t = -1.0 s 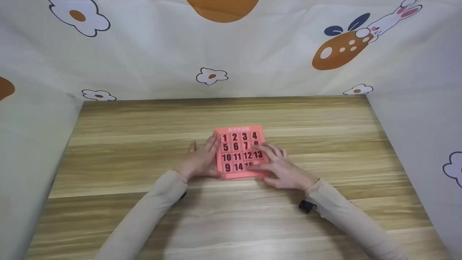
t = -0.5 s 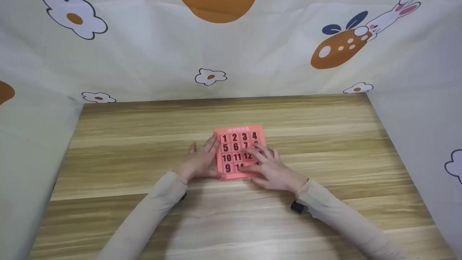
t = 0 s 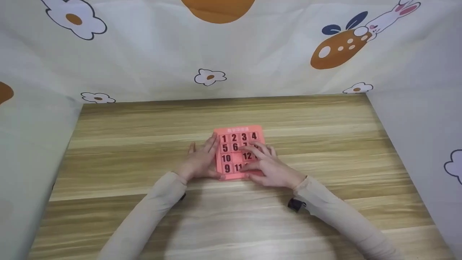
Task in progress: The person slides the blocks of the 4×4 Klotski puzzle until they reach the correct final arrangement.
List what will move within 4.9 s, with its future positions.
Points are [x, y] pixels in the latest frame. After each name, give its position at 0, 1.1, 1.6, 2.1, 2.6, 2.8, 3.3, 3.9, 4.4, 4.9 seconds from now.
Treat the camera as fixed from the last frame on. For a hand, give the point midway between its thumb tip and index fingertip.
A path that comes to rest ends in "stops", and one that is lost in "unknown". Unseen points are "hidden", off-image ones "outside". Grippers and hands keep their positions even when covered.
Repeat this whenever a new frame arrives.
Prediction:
pink number 15 tile: [259, 165] [259, 165] [259, 162] [258, 155] stops
pink number 14 tile: hidden [249, 166] [249, 166] [259, 166] [252, 168] stops
pink number 13 tile: [251, 156] [251, 156] [251, 156] [251, 156] [249, 166] [249, 167] [249, 167] [249, 167] [243, 167] [238, 168]
right hand: [241, 172] [258, 161] [260, 172] [257, 171] [252, 171] [248, 168] [242, 165] [242, 173] [232, 170] [244, 175]

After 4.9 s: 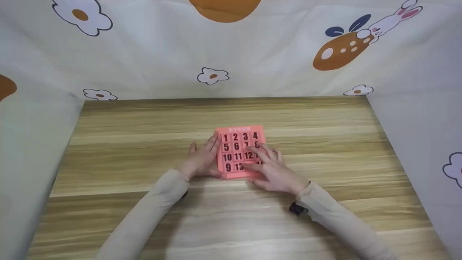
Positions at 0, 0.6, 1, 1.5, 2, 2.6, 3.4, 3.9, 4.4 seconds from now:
pink number 15 tile: [259, 154] [259, 154] [260, 165] [260, 165] hidden hidden hidden hidden hidden
pink number 14 tile: [258, 164] [258, 164] [258, 164] [258, 164] [258, 164] [258, 164] [258, 164] [251, 166] [239, 167]
pink number 11 tile: [238, 156] [238, 156] [238, 156] [238, 156] [242, 156] [246, 156] stops
pink number 12 tile: [248, 155] [248, 155] [248, 155] [253, 156] hidden hidden hidden hidden [259, 155]
pink number 13 tile: [239, 167] [239, 167] [239, 167] [239, 167] [239, 167] [239, 167] [238, 168] [228, 168] [228, 168]
pink number 10 tile: [227, 157] [227, 157] [227, 157] [227, 157] [227, 157] [227, 158] [238, 157] stops
right hand: [245, 174] [256, 168] [260, 166] [252, 162] [240, 162] [227, 164] [235, 170] [240, 172] [247, 173]

